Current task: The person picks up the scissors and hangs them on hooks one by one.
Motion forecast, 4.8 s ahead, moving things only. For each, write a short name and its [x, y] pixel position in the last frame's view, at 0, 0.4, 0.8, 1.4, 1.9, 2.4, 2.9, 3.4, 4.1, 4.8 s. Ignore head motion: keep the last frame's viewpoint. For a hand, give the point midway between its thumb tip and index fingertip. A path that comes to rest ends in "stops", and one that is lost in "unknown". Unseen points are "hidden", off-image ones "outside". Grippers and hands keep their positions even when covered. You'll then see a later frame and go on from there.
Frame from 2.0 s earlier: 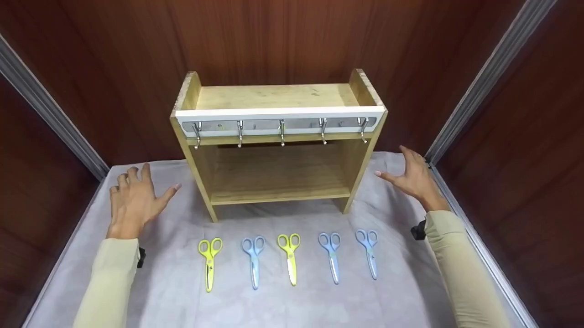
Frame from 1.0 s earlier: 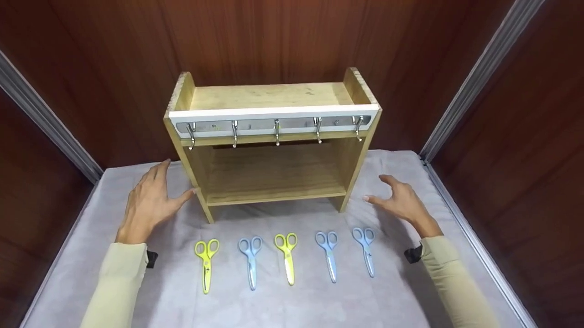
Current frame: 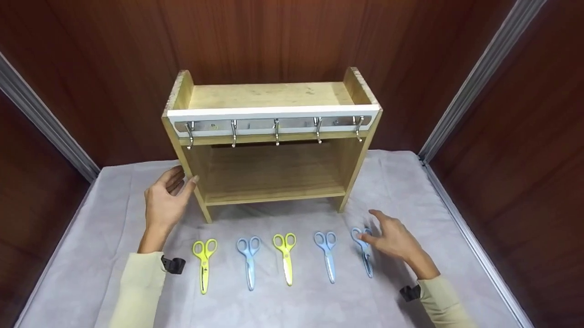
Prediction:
light blue scissors: [364, 249] [364, 249] [364, 249] [361, 246] [362, 243] [363, 240] [368, 237] [371, 229] [354, 210] [353, 193]
right hand: [368, 220] [361, 232] [360, 235] [367, 235] [369, 233] [372, 234] [371, 237] [373, 226] [353, 206] [349, 187]

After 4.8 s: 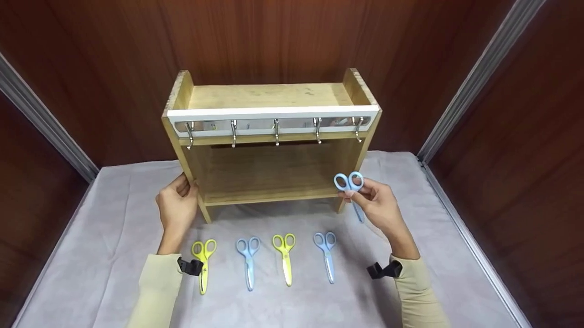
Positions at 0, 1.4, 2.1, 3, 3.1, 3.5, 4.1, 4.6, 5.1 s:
light blue scissors: [352, 193] [351, 159] [350, 156] stops
right hand: [349, 187] [349, 151] [348, 150] [355, 157] [356, 158] [358, 172] [348, 202] [333, 226] [329, 244]

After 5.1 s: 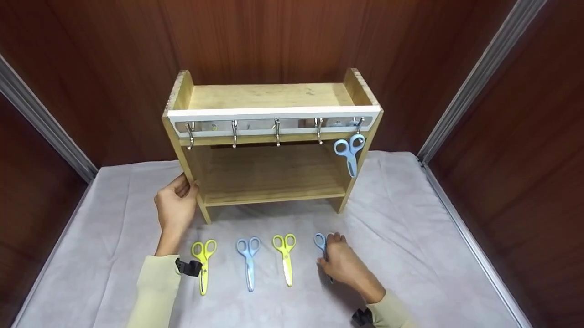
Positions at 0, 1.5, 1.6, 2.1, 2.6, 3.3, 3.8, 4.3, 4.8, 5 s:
light blue scissors: [325, 251] [326, 249] [326, 248] [331, 235] [327, 222] [323, 203] [320, 187] [316, 170] [315, 162] [315, 160]
right hand: [330, 245] [334, 239] [334, 240] [333, 236] [327, 219] [318, 193] [315, 179] [311, 162] [310, 152] [309, 152]

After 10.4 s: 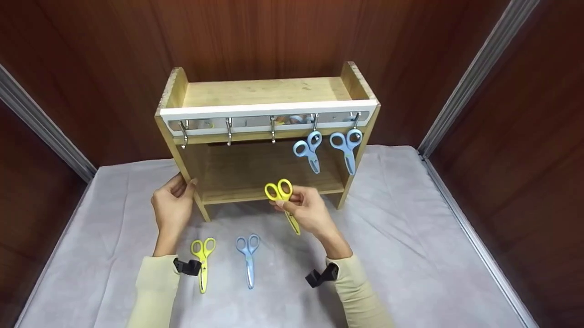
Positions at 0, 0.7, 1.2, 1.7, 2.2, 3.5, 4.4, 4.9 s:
yellow scissors: [284, 203] [275, 178] [269, 166] [268, 159] stops
left hand: [197, 172] [196, 172] [195, 171] [195, 172] [196, 172] [196, 173] [197, 182] [197, 196]
right hand: [281, 196] [272, 171] [265, 157] [264, 150] [267, 151] [294, 175] [341, 179] [360, 175]

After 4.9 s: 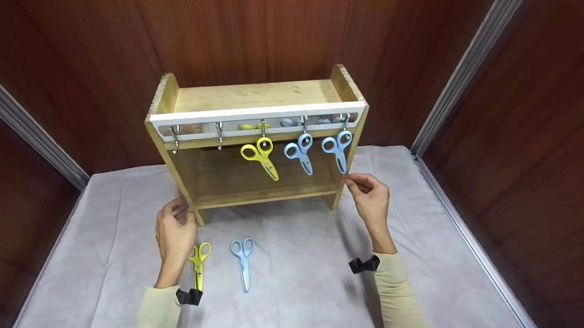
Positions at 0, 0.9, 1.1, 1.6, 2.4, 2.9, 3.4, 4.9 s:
light blue scissors: [243, 260] [243, 260] [243, 260] [243, 260] [244, 254] [243, 251] [241, 247] [241, 234]
left hand: [191, 201] [227, 227] [233, 233] [246, 244] [242, 243] [248, 244] [249, 246] [252, 226]

